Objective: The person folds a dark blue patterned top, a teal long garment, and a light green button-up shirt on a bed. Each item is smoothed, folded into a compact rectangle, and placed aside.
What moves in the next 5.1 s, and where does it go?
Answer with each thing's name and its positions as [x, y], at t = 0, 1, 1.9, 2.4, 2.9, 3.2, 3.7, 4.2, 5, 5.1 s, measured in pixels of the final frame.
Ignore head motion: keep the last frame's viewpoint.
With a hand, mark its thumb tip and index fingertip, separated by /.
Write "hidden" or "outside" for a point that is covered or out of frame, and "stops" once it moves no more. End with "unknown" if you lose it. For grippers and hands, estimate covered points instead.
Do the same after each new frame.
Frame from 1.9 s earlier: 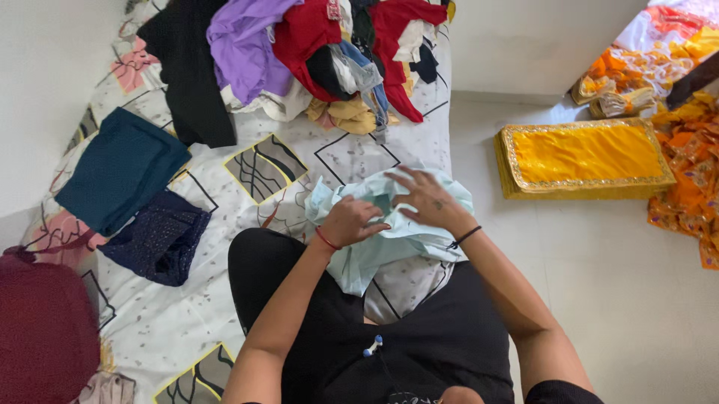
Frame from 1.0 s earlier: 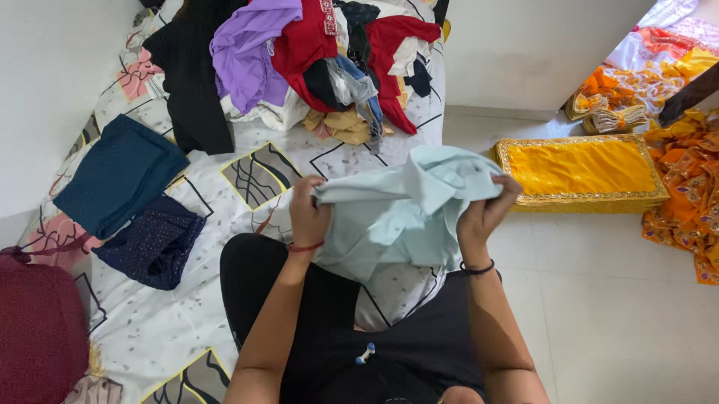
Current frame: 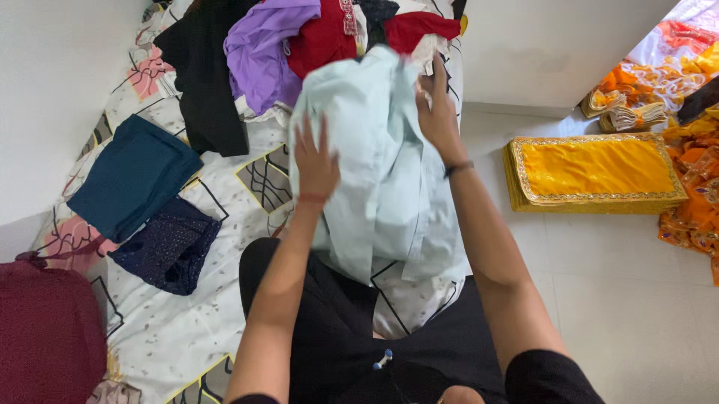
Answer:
light green button-up shirt: [373, 168] [374, 187] [379, 215] stops
left hand: [340, 157]/[325, 121] [353, 233]/[346, 237] [374, 296]/[370, 288] [379, 287]/[378, 282] [382, 279]/[385, 275] [381, 278]/[383, 275] [384, 279]/[386, 276] [383, 279]/[385, 276] [388, 274]/[385, 275] [387, 274]/[385, 273]
right hand: [420, 97]/[439, 59] [433, 249]/[428, 240] [391, 291]/[396, 287] [399, 285]/[399, 276] [398, 287]/[392, 279] [397, 287]/[392, 280] [389, 286]/[393, 279] stops

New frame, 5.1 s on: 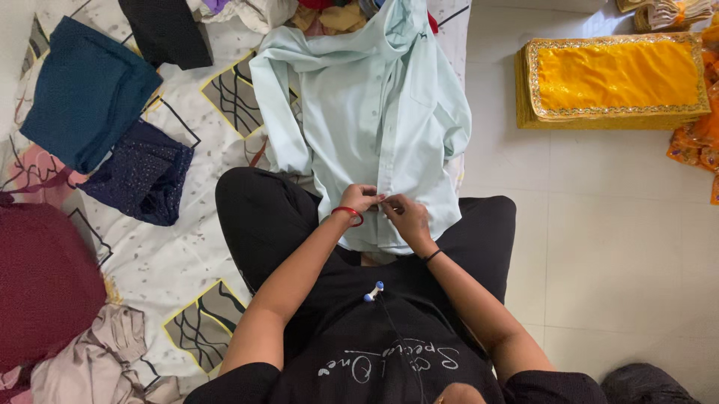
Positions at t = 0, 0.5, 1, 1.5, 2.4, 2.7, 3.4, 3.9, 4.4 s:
light green button-up shirt: [376, 126] [376, 125] [377, 125] [377, 128] [381, 137] [383, 140] stops
left hand: [385, 195]/[383, 195] [382, 195]/[381, 190] [384, 196]/[380, 192] [384, 205]/[372, 197] [384, 162]/[384, 159] [386, 161]/[382, 157] [397, 156]/[397, 150] [395, 155]/[397, 149] [397, 150]/[395, 151]
right hand: [384, 204]/[387, 200] [384, 205]/[385, 199] [388, 204]/[391, 200] [406, 202]/[422, 194] [394, 162]/[405, 154] [404, 159]/[409, 154] [406, 159]/[405, 156] [406, 157]/[404, 155] [396, 157]/[401, 154]

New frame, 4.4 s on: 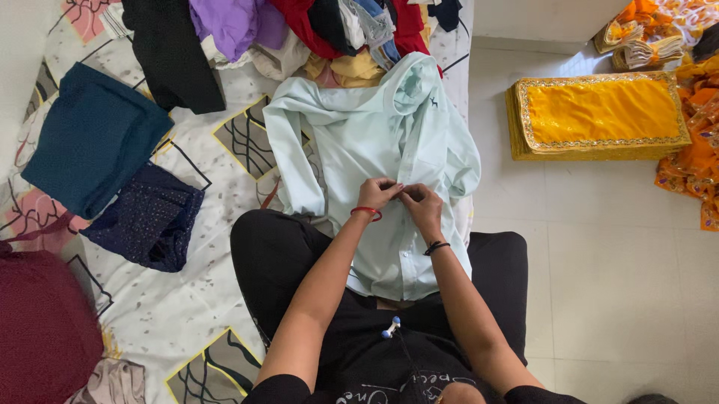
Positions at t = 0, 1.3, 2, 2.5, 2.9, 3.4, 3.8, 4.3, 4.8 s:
left hand: [401, 185]/[399, 186] [399, 184]/[391, 176] [398, 181]/[391, 177] [428, 245]/[413, 227] [427, 247]/[412, 231] [383, 150]/[389, 141] [385, 143]/[384, 138] [395, 138]/[393, 136] [393, 138]/[394, 138]
right hand: [402, 192]/[406, 189] [407, 191]/[405, 188] [416, 172]/[420, 176] [406, 88]/[413, 89] [388, 54]/[399, 9] [396, 139]/[404, 129] [404, 139]/[407, 134] stops

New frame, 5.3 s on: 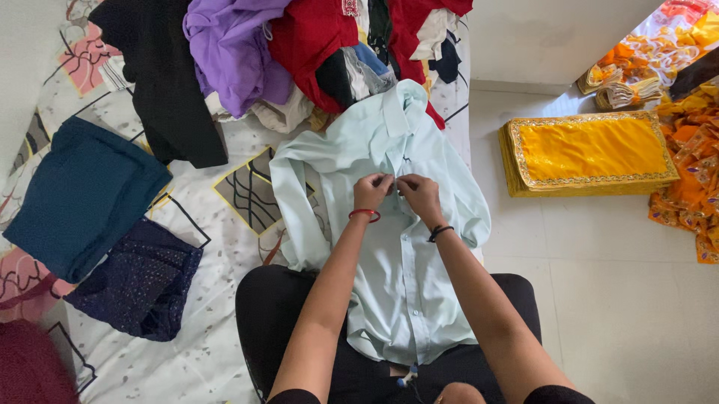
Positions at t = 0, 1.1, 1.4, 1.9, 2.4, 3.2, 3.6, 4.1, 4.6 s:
light green button-up shirt: [397, 222] [394, 219] [395, 221] [394, 225] [394, 213] [427, 238] [390, 228] [368, 228] [416, 93]
left hand: [391, 177]/[390, 179] [388, 180]/[376, 171] [388, 181]/[377, 173] [364, 244]/[350, 241] [371, 284]/[348, 259] [294, 237]/[300, 223] [227, 220]/[223, 211] [207, 200]/[238, 202] [131, 121]/[118, 90]
right hand: [399, 183]/[398, 181] [393, 187]/[396, 182] [396, 184]/[396, 182] [345, 173]/[353, 164] [345, 157]/[353, 145] outside [532, 153]/[558, 144] [459, 192]/[478, 177] [628, 104]/[658, 81]

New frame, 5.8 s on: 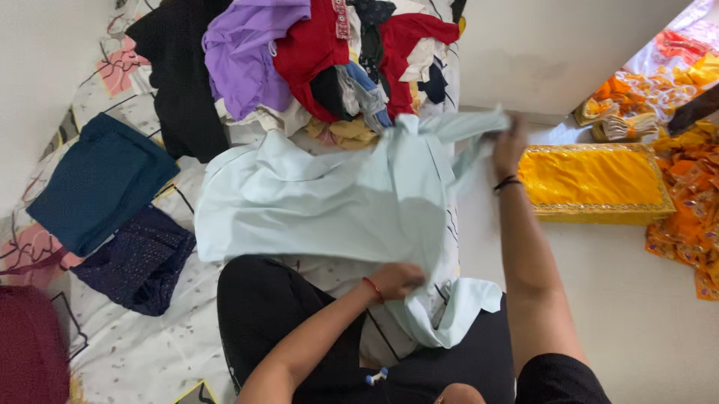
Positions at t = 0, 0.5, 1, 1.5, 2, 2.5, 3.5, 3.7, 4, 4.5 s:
light green button-up shirt: [354, 204] [352, 212] [353, 222] [353, 231] [348, 196] [338, 192] [344, 196] [344, 193] [353, 208] [350, 218]
left hand: [418, 287]/[424, 284] [303, 184]/[306, 181] [285, 173]/[301, 156] [279, 169]/[283, 166] [218, 114]/[216, 106] [213, 216]/[191, 202] [218, 253]/[195, 254] [219, 256]/[198, 248] [215, 250]/[203, 239] [244, 198]/[244, 178]
right hand: [505, 134]/[508, 113] [458, 142]/[461, 140] [452, 158]/[449, 146] [460, 180]/[455, 190] [457, 99]/[460, 96] [457, 187]/[472, 172] [439, 262]/[440, 270] [437, 273]/[447, 264] [453, 273]/[475, 256] [374, 170]/[372, 166]

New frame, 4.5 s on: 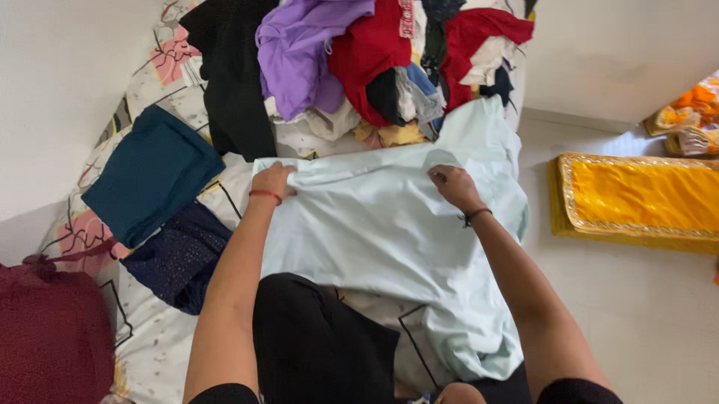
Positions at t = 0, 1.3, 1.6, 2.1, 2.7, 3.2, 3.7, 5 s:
light green button-up shirt: [399, 224] [401, 213] [401, 206] [402, 201] [399, 181] [407, 186] [405, 195] [396, 211]
left hand: [293, 192]/[294, 171] [318, 246]/[311, 234] [344, 288]/[335, 263] [317, 264]/[332, 245] [279, 187]/[279, 176] [280, 198]/[272, 192] [271, 202]/[261, 188] [441, 219]/[440, 199]
right hand: [433, 177]/[430, 173] [524, 281]/[527, 274] [503, 353]/[506, 316] [605, 307]/[592, 312] [569, 113]/[565, 117] [520, 232]/[529, 234] [532, 246]/[540, 242] [537, 166]/[535, 170]

